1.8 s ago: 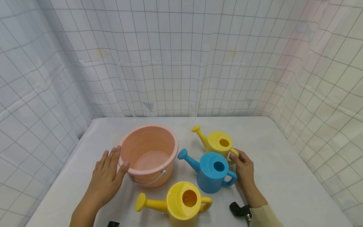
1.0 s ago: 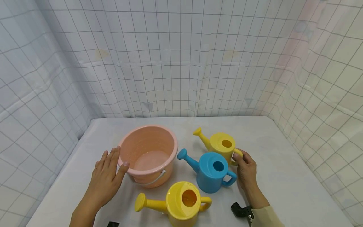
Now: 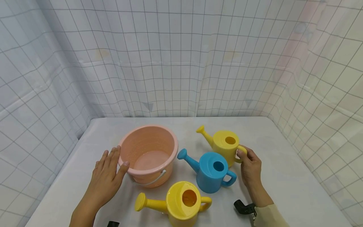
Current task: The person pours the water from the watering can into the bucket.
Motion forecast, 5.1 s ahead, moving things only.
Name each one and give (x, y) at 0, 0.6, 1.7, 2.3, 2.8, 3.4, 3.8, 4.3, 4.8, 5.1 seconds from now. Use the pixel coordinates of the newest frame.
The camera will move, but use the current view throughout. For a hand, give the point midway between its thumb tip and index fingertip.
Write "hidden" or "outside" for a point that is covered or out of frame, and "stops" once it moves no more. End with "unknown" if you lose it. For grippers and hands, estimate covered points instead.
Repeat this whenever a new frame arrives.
yellow plastic watering can: (225, 145) (227, 144) (229, 138) (228, 135) (227, 134) (221, 134) (216, 135) (206, 135) (198, 137) (194, 137)
right hand: (232, 148) (235, 144) (238, 136) (238, 131) (237, 130) (233, 129) (227, 130) (217, 129) (209, 129) (206, 128)

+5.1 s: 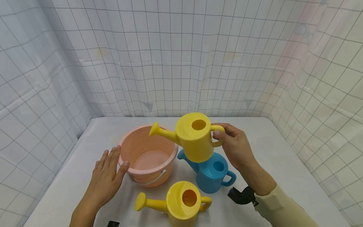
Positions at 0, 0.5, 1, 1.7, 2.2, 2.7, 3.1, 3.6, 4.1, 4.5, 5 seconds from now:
yellow plastic watering can: (195, 137) (191, 136) (187, 133) (184, 131) (182, 130) (181, 129) (180, 129) stops
right hand: (206, 128) (202, 126) (196, 122) (192, 119) (189, 118) (186, 117) (183, 116) (182, 115) (181, 115) stops

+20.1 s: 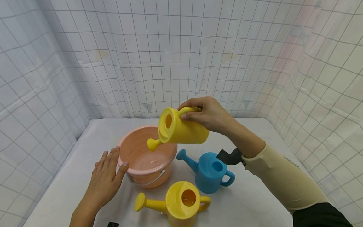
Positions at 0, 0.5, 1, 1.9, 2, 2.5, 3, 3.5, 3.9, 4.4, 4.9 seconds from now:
yellow plastic watering can: (183, 126) (183, 127) (183, 127) (184, 128) (184, 128) (185, 127) (185, 127) (187, 126) (188, 126) (190, 125) (191, 126)
right hand: (174, 114) (173, 115) (173, 115) (174, 116) (174, 116) (176, 115) (179, 114) (184, 113) (188, 111) (193, 112) (198, 113)

